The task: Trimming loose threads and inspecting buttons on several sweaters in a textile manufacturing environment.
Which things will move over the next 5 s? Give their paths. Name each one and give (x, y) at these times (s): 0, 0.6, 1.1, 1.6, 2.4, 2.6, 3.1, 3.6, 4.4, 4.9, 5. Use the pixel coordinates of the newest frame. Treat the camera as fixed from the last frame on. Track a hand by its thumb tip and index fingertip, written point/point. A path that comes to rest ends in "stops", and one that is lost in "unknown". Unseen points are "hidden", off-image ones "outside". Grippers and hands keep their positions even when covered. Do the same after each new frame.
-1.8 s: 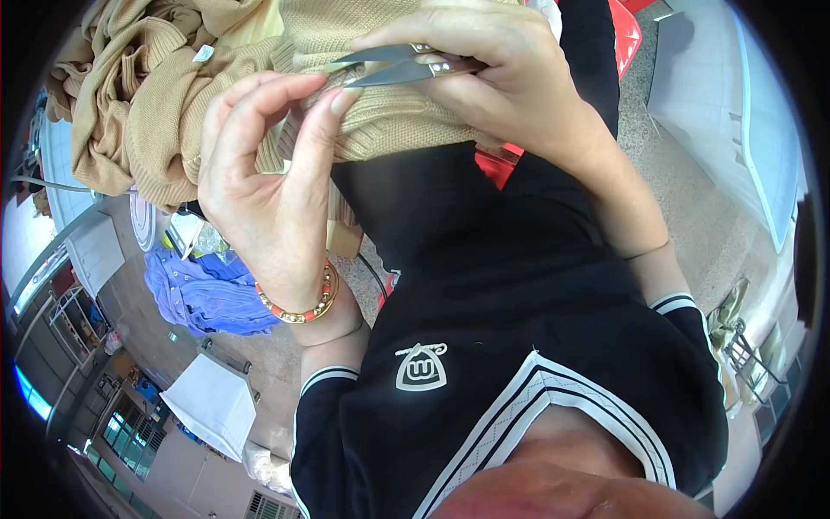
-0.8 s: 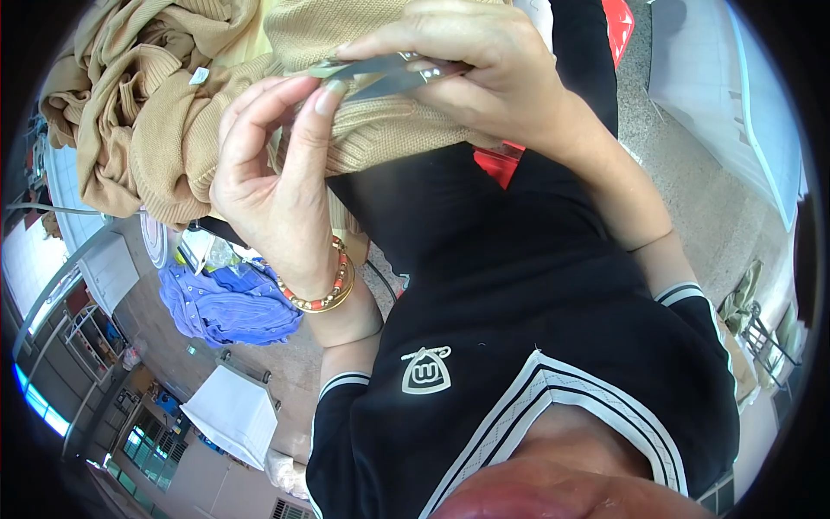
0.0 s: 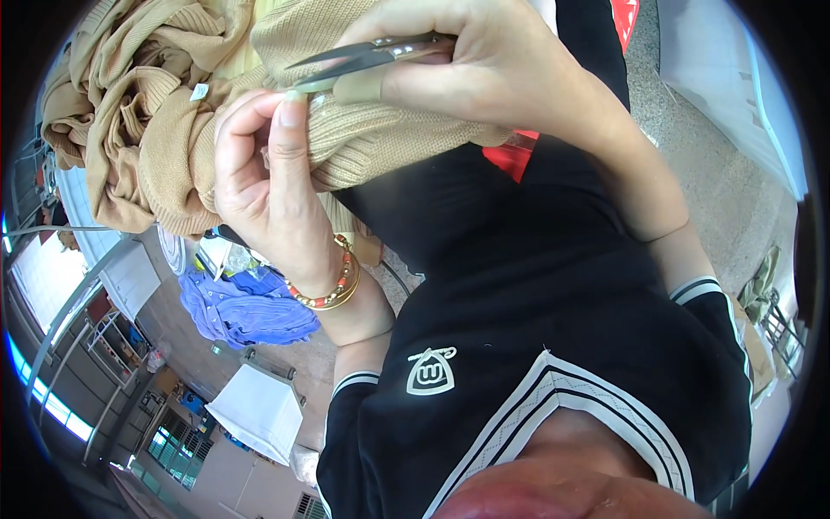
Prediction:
metal thread snips: (383, 54) (378, 62) (387, 73) (389, 100) (388, 29) (381, 71) (355, 67) (330, 76) (490, 56) (505, 119) (464, 158)
tan knit cardigan: (376, 97) (364, 102) (366, 107) (362, 91) (378, 102) (371, 105) (356, 99) (336, 99) (375, 86) (362, 73) (363, 76)
left hand: (293, 100)/(284, 95) (256, 107)/(271, 84) (312, 103)/(299, 88) (312, 98)/(300, 94) (313, 88)/(294, 87) (309, 88)/(290, 87) (302, 86)/(287, 78) (300, 90)/(279, 89) (213, 140)/(257, 126) (227, 102)/(197, 86) (246, 129)/(230, 98)
right hand: (394, 68)/(353, 48) (385, 63)/(348, 55) (379, 53)/(341, 46) (378, 77)/(344, 75) (360, 63)/(316, 3) (455, 100)/(429, 24) (437, 100)/(402, 21) (403, 104)/(365, 28) (461, 107)/(457, 54) (488, 70)/(469, 33) (462, 126)/(443, 101)

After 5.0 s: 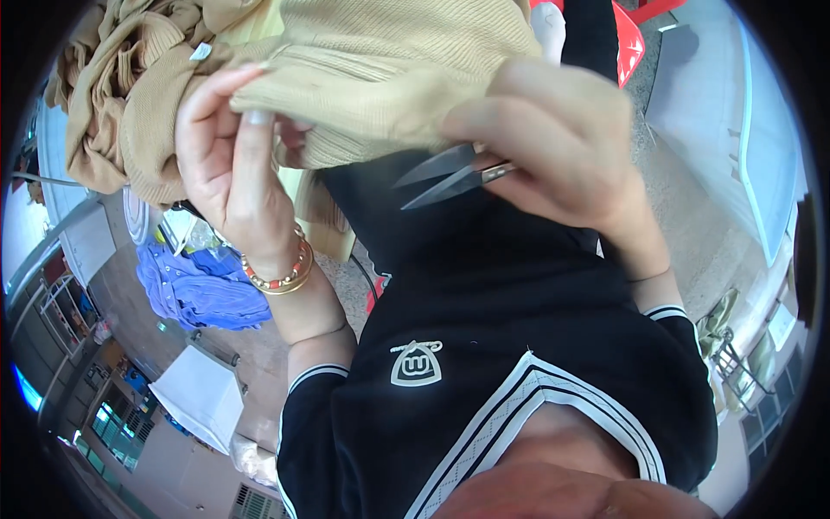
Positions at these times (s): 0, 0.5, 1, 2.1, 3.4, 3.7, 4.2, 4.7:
metal thread snips: (469, 171) (413, 105) (369, 106) (482, 51) (384, 105) (535, 63) (467, 63) (434, 62)
tan knit cardigan: (389, 71) (349, 102) (344, 116) (376, 95) (365, 91) (399, 82) (384, 55) (372, 52)
left hand: (253, 99)/(243, 62) (283, 128)/(251, 82) (291, 125)/(258, 82) (177, 108)/(158, 78) (283, 92)/(301, 49) (219, 80)/(225, 51) (247, 98)/(234, 58) (372, 122)/(362, 85)
right hand: (471, 140)/(463, 114) (424, 147)/(387, 67) (423, 132)/(381, 70) (479, 87)/(478, 5) (450, 116)/(434, 54) (498, 92)/(507, 9) (465, 92)/(461, 16) (459, 87)/(438, 31)

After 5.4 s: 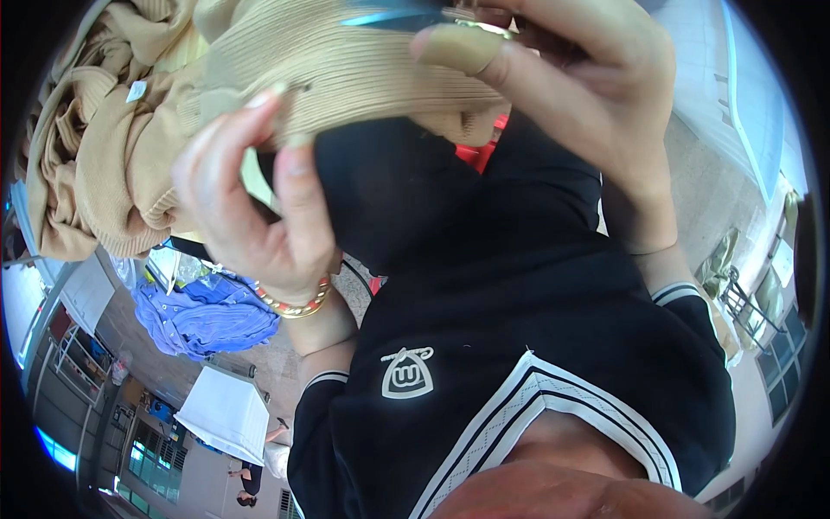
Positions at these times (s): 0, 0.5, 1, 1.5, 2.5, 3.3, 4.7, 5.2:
metal thread snips: (434, 18) (496, 78) (391, 78) (390, 87) (444, 125) (401, 140) (438, 169) (417, 156)
tan knit cardigan: (344, 65) (342, 84) (292, 97) (311, 92) (338, 114) (328, 118) (328, 96) (327, 63)
left hand: (298, 131)/(258, 98) (234, 165)/(228, 152) (303, 188)/(269, 152) (331, 169)/(304, 132) (231, 169)/(224, 156) (240, 171)/(227, 154) (187, 140)/(187, 106) (254, 172)/(232, 122)
right hand: (456, 59)/outside (491, 127)/(463, 42) (420, 118)/(378, 40) (425, 111)/(384, 44) (460, 160)/(413, 67) (448, 146)/(409, 100) (443, 193)/(416, 125) (428, 191)/(381, 131)

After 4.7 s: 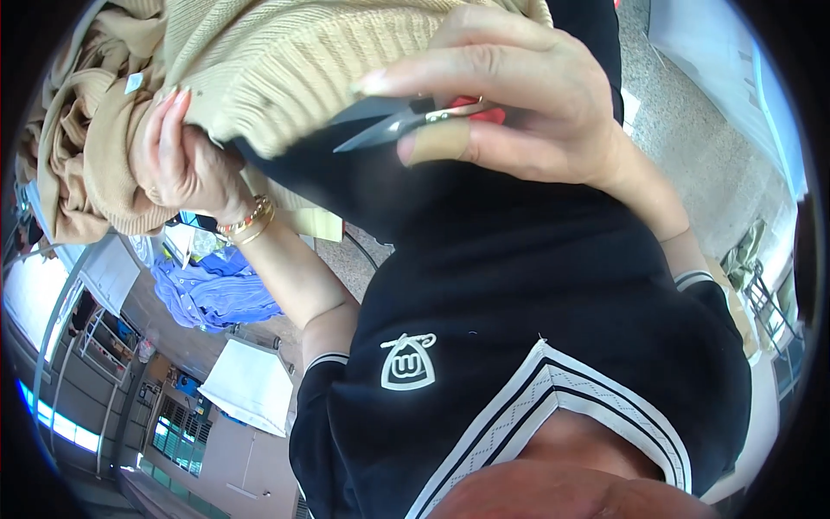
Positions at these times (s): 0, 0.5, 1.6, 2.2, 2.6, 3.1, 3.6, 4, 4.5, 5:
metal thread snips: (412, 118) (390, 106) (331, 54) (315, 60) outside hidden (734, 47) (676, 41) (670, 34) (606, 40)
tan knit cardigan: (311, 58) (293, 26) (243, 76) (246, 63) outside hidden outside hidden hidden hidden
left hand: (189, 114)/(186, 83) (238, 135)/(208, 91) unknown
right hand: (425, 146)/(378, 72) (409, 144)/(346, 83) (361, 83)/(305, 17) (342, 65)/(297, 12) (469, 39)/outside unknown

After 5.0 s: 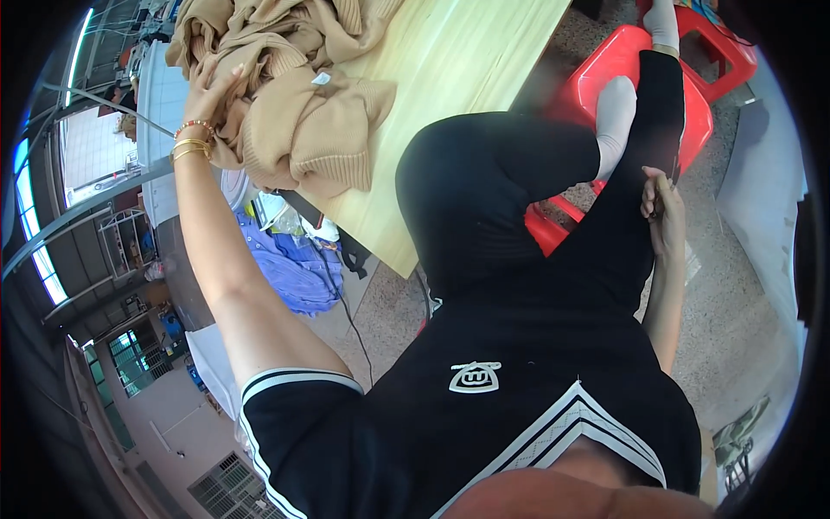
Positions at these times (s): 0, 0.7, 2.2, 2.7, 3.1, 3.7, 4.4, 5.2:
metal thread snips: (658, 197) (649, 168) (633, 187) (625, 186) (616, 187) (621, 181) (655, 213) (657, 197)
tan knit cardigan: (272, 39) (333, 36) (343, 21) (347, 9) (347, 8) (348, 0) (339, 16) (375, 34)
left hand: (233, 70)/(213, 62) (304, 26)/(298, 16) (401, 24)/(379, 14) (405, 27)/(385, 18) (402, 28)/(384, 20) (403, 25)/(384, 19) (399, 35)/(381, 34) (419, 52)/(400, 42)
right hand: (661, 171)/(642, 166) (637, 169)/(622, 162) (619, 184)/(608, 177) (611, 185)/(598, 178) (602, 186)/(591, 183) (607, 179)/(596, 175) (644, 207)/(629, 197) (654, 194)/(636, 190)

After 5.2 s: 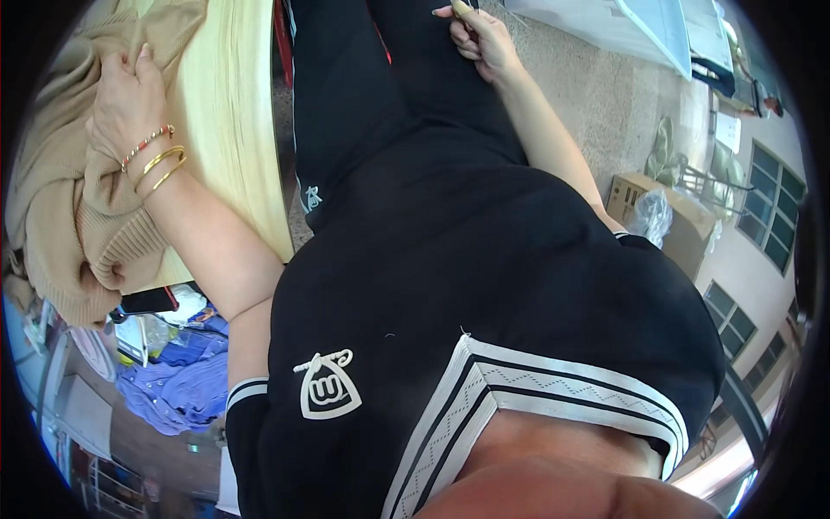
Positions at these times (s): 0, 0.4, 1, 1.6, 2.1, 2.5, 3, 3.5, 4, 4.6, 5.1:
metal thread snips: (467, 5) (466, 7) outside outside outside outside outside outside outside (472, 20) (456, 15)
tan knit cardigan: (97, 71) (92, 80) (100, 116) (46, 137) hidden hidden hidden hidden hidden hidden hidden
tan knit cardigan: hidden hidden hidden hidden hidden hidden hidden hidden outside (245, 41) (270, 23)
left hand: (145, 45)/(124, 56) (165, 17)/(142, 29) (203, 36)/(169, 23) unknown
right hand: (462, 4)/(441, 13) (446, 10)/(426, 17) outside/(331, 12) outside outside outside outside outside (639, 7)/outside (444, 24)/(434, 17) (424, 37)/(406, 18)

